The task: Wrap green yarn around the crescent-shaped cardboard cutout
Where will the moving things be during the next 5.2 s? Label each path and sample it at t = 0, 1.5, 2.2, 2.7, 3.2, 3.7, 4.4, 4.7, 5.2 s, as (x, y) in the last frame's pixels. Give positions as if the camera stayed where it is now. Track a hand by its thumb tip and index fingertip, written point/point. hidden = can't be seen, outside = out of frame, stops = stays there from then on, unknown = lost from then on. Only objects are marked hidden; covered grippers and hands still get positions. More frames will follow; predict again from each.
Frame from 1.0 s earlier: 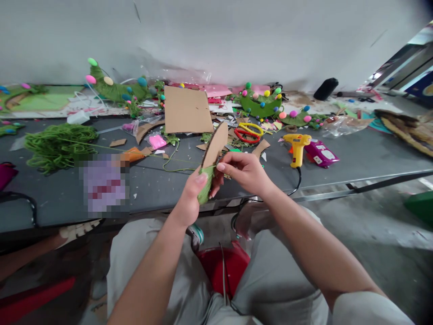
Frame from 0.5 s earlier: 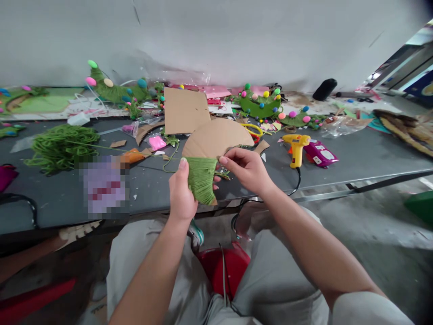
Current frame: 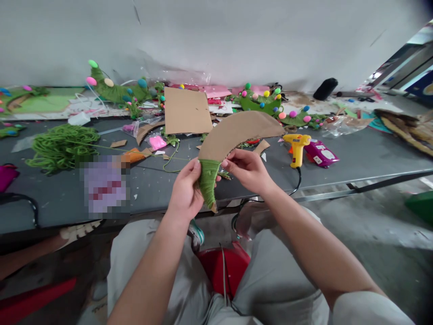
crescent-shaped cardboard cutout: (222, 143) (197, 145) (216, 156) (206, 147) (210, 142) (219, 151) (198, 140) (197, 140) (204, 143)
bundle of green yarn: (64, 148) (84, 142) (96, 143) stops
left hand: (205, 160)/(209, 163) (202, 167)/(202, 163) (211, 176)/(224, 175) (187, 158)/(201, 160) (192, 159)/(198, 166) (213, 163)/(218, 173) (194, 159)/(216, 166) (193, 160)/(217, 169) (200, 163)/(220, 172)
right hand: (221, 167)/(222, 168) (222, 161)/(225, 168) (216, 169)/(220, 174) (217, 160)/(217, 165) (220, 156)/(222, 162) (218, 165)/(219, 167) (221, 159)/(217, 156) (233, 147)/(231, 146) (216, 164)/(218, 167)

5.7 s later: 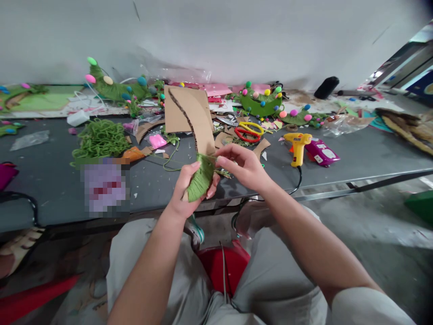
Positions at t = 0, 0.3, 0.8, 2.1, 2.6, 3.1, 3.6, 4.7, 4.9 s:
crescent-shaped cardboard cutout: (204, 140) (211, 146) (213, 144) (205, 137) (192, 140) (195, 147) (197, 146) (189, 143) (190, 142)
bundle of green yarn: (102, 141) (105, 141) (106, 141) (106, 141) (106, 141) (106, 141) (106, 141) (114, 140) (113, 141)
left hand: (200, 161)/(218, 167) (210, 166)/(216, 177) (212, 170)/(206, 163) (199, 168)/(221, 175) (195, 167)/(207, 166) (201, 171)/(201, 164) (197, 168)/(200, 160) (172, 156)/(198, 159) (172, 154)/(197, 158)
right hand: (217, 162)/(216, 158) (224, 155)/(226, 160) (221, 161)/(222, 167) (216, 162)/(222, 171) (216, 158)/(220, 165) (219, 159)/(218, 163) (217, 161)/(217, 164) (202, 155)/(207, 161) (203, 154)/(207, 160)

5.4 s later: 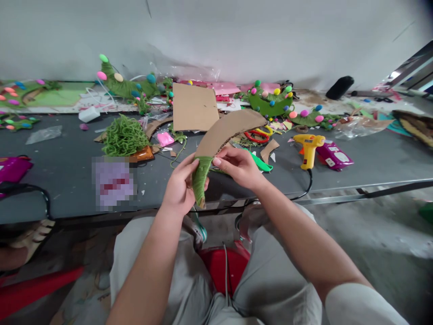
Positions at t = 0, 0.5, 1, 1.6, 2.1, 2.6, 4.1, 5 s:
crescent-shaped cardboard cutout: (214, 143) (197, 133) (190, 138) (192, 140) (199, 144) (203, 149) (199, 135) (206, 133)
bundle of green yarn: (125, 137) (132, 143) (135, 148) (137, 152) (138, 151) (143, 155) (150, 160) (149, 159)
left hand: (202, 160)/(206, 157) (207, 165)/(213, 174) (196, 165)/(207, 165) (200, 164)/(199, 159) (201, 164)/(203, 159) (204, 163)/(211, 168) (199, 163)/(197, 156) (197, 164)/(201, 145)
right hand: (215, 163)/(215, 165) (211, 161)/(213, 165) (210, 157)/(215, 160) (216, 152)/(219, 156) (217, 159)/(219, 161) (206, 160)/(211, 161) (211, 148)/(215, 149) (215, 144)/(219, 155)

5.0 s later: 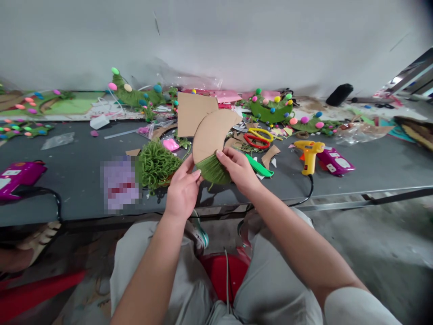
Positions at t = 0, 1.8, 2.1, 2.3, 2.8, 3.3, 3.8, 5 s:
crescent-shaped cardboard cutout: (208, 141) hidden hidden hidden (387, 100) (251, 139) (227, 138) (251, 204)
bundle of green yarn: (156, 165) (125, 142) (120, 140) (121, 140) (118, 137) (98, 144) stops
left hand: (200, 170)/(204, 152) (109, 122)/(113, 124) (104, 123)/(108, 125) (103, 123)/(107, 126) (128, 132)/(123, 123) (234, 171)/(231, 166) (210, 163)/(211, 161) (230, 192)/(238, 182)

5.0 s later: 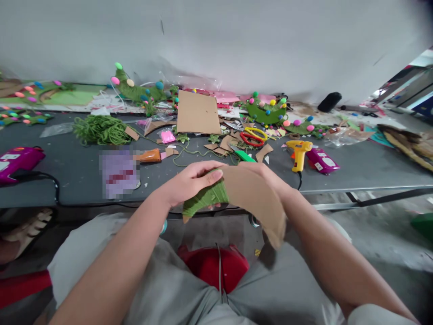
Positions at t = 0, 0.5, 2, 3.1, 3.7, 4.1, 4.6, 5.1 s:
crescent-shaped cardboard cutout: (242, 187) (241, 210) (231, 162) (220, 144) (243, 185) (236, 200) (234, 198) (222, 157)
left hand: (224, 175)/(232, 169) (232, 206)/(231, 193) (221, 166)/(215, 155) (205, 151)/(201, 143) (222, 178)/(223, 170) (224, 192)/(225, 182) (223, 191)/(229, 180) (213, 161)/(210, 152)
right hand: (238, 179)/(239, 182) (230, 184)/(239, 190) (232, 180)/(230, 184) (231, 172)/(229, 179) (236, 177)/(232, 180) (231, 174)/(228, 178) (230, 176)/(229, 179) (229, 181)/(226, 184)

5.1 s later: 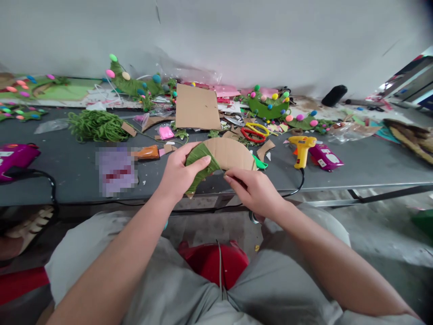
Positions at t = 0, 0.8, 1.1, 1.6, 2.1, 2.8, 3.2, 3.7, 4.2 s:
crescent-shaped cardboard cutout: (222, 153) (218, 144) (221, 143) (237, 200) (230, 181) (219, 164) (204, 142) (203, 136) (203, 137)
left hand: (212, 158)/(209, 149) (205, 151)/(201, 139) (205, 151)/(203, 140) (225, 193)/(232, 182) (224, 178)/(224, 172) (212, 163)/(210, 154) (192, 148)/(189, 135) (188, 145)/(186, 129) (189, 143)/(178, 130)
right hand: (229, 179)/(226, 182) (228, 172)/(229, 180) (225, 172)/(224, 179) (231, 169)/(228, 172) (233, 175)/(231, 176) (238, 174)/(235, 176) (235, 176)/(234, 183) (229, 177)/(227, 182) (227, 175)/(225, 181)

